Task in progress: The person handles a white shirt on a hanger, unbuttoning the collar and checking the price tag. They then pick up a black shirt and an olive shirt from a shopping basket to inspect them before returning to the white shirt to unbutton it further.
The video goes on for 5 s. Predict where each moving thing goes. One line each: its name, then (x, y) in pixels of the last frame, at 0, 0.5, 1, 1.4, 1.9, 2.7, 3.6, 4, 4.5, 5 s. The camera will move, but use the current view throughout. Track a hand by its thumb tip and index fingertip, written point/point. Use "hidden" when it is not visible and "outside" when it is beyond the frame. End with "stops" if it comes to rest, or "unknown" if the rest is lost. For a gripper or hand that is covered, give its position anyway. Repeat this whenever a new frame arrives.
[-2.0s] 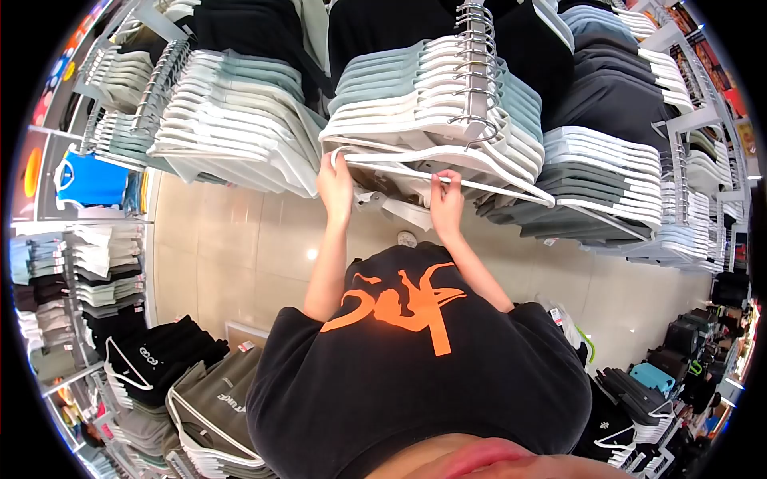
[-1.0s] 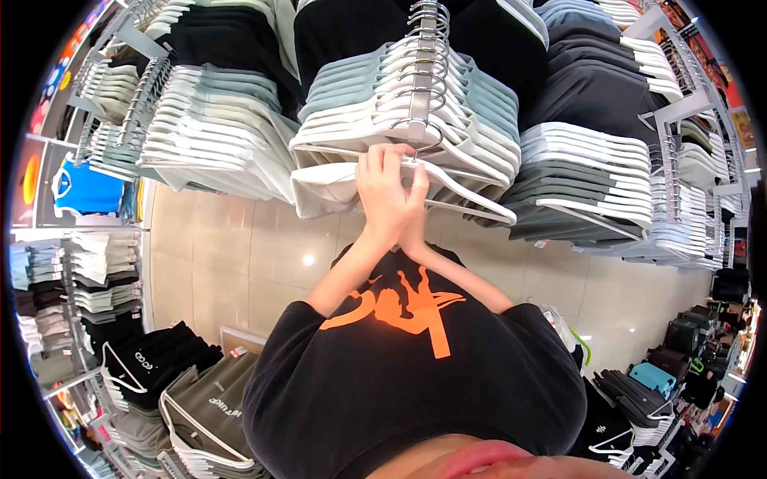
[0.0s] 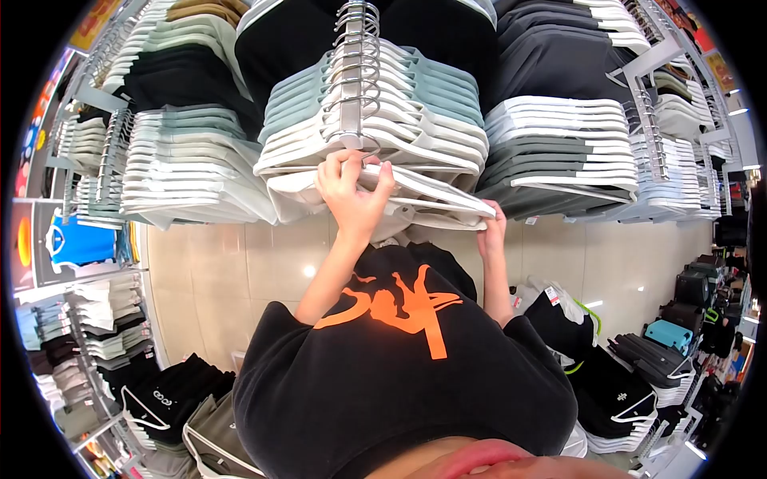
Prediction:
off-white polo shirt: (401, 210) (405, 205) (376, 205) (350, 205) (350, 208) (367, 190) (377, 185) (377, 187) (369, 194) (375, 193)
white plastic hanger: (383, 177) (387, 173) (371, 173) (348, 175) (355, 181) (391, 158) (390, 158) (384, 161) (376, 159) (378, 158)
left hand: (388, 168)/(372, 161) (388, 165)/(372, 151) (345, 187)/(323, 172) (311, 188)/(310, 165) (316, 200)/(306, 181) (355, 217)/(355, 206) (369, 192)/(365, 186) (367, 204)/(367, 198) (365, 217)/(360, 210) (369, 215)/(367, 210)
right hand: (481, 210)/(481, 202) (514, 207)/(521, 204) (406, 219)/(422, 219) (392, 220)/(403, 221) (376, 218)/(387, 223) (379, 215)/(398, 210) (385, 198)/(386, 200) (387, 207)/(397, 210) (374, 219)/(374, 214) (382, 220)/(382, 212)

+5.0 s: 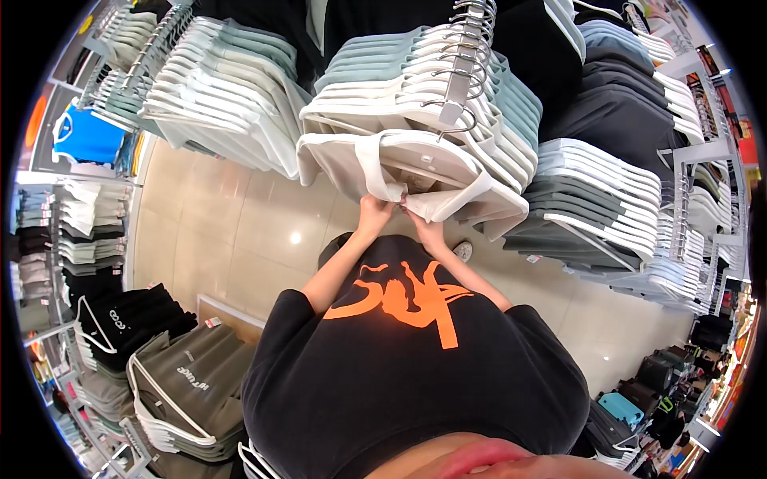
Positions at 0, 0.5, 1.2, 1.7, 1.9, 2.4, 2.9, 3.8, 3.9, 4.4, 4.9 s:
left hand: (398, 200)/(399, 193) (401, 205)/(403, 198) (406, 210)/(403, 196) (405, 211)/(403, 197) (400, 211)/(400, 197) (404, 209)/(410, 201) (407, 215)/(410, 203) (408, 211)/(412, 199) stops

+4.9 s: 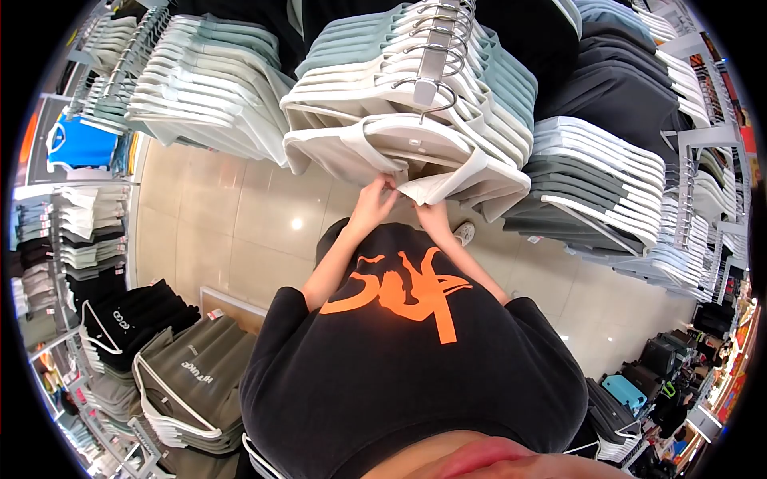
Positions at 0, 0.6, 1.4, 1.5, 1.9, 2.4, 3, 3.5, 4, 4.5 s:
left hand: (396, 193)/(390, 182) (399, 188)/(395, 179) (412, 161)/(403, 153) (411, 162)/(404, 153) (406, 175)/(402, 165) (400, 177)/(398, 165) (393, 177)/(397, 170) (404, 184)/(404, 176) (405, 183)/(404, 174) (414, 186)/(412, 174)
right hand: (410, 197)/(411, 192) (410, 189)/(413, 184) (418, 180)/(417, 180) (417, 179)/(416, 178) (418, 176)/(420, 172) (416, 176)/(419, 169) (419, 181)/(419, 177) (426, 177)/(426, 176) (420, 178)/(424, 170) (427, 185)/(436, 176)

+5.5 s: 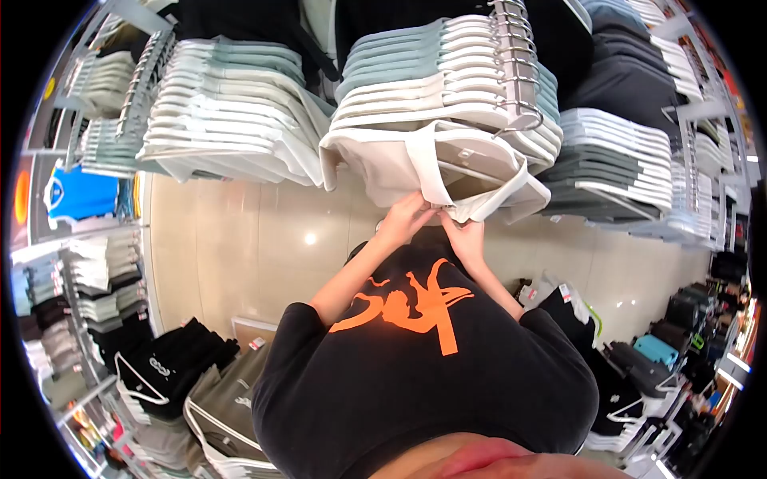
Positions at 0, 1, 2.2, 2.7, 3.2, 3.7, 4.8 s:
off-white polo shirt: (425, 177) (456, 182) (463, 189) (466, 182) (468, 181) stops
left hand: (433, 212)/(432, 201) (453, 228)/(450, 218) (464, 230)/(461, 224) (468, 213)/(463, 206) (480, 229)/(481, 218) (457, 187)/(460, 178) (460, 195)/(457, 187)
right hand: (442, 214)/(446, 205) (457, 220)/(457, 212) (478, 231)/(476, 218) (477, 218)/(478, 210) (488, 206)/(486, 203) (476, 209)/(477, 205) (487, 197)/(482, 195)

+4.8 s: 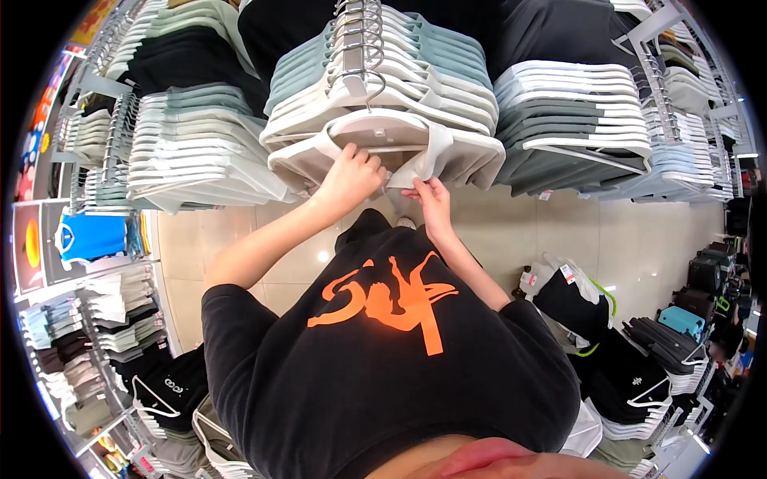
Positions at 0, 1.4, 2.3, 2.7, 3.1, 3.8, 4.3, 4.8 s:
off-white polo shirt: (386, 160) (390, 162) (391, 167) (392, 171) (393, 176) (390, 175) (390, 170) (382, 167)
white plastic hanger: (376, 125) (385, 126) (385, 131) (385, 135) (389, 142) (385, 138) (384, 132) (377, 128)
left hand: (375, 181)/(370, 174) (389, 174)/(384, 172) (391, 187)/(385, 183) (389, 191)/(384, 186) (382, 193)/(375, 186) (385, 192)/(382, 188) (385, 187)/(385, 182) (365, 166)/(355, 156)
right hand: (416, 179)/(412, 178) (397, 181)/(395, 176) (401, 196)/(397, 189) (397, 196)/(391, 188) (392, 190)/(387, 184) (400, 192)/(394, 188) (411, 187)/(420, 172) (423, 143)/(432, 120)

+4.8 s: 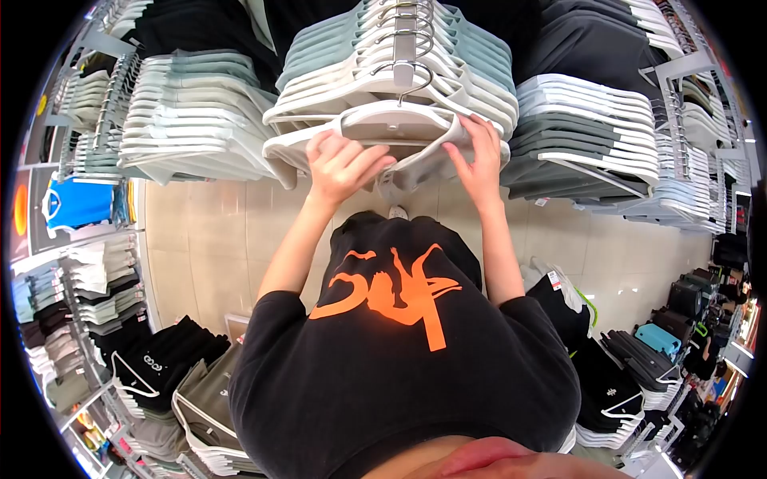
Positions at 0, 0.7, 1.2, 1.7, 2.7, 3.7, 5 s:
off-white polo shirt: (389, 156) (373, 148) (396, 147) (398, 131) (394, 143) (394, 143) hidden
white plastic hanger: (395, 117) (394, 116) (395, 114) (396, 95) (413, 100) (413, 100) hidden
white plastic hanger: (399, 91) (409, 93) (544, 116) (524, 207) (404, 113) (441, 146) hidden
left hand: (387, 158)/(379, 146) (415, 122)/(398, 100) (409, 105)/(403, 94) (401, 85)/(402, 75) (326, 148)/(322, 126) (483, 315)/(494, 306) (566, 320)/(567, 314)
right hand: (449, 142)/(462, 121) (421, 99)/(432, 87) (595, 140)/(602, 128) (585, 231)/(586, 221) (445, 161)/(470, 142) (473, 333)/(476, 328) (536, 357)/(536, 354)

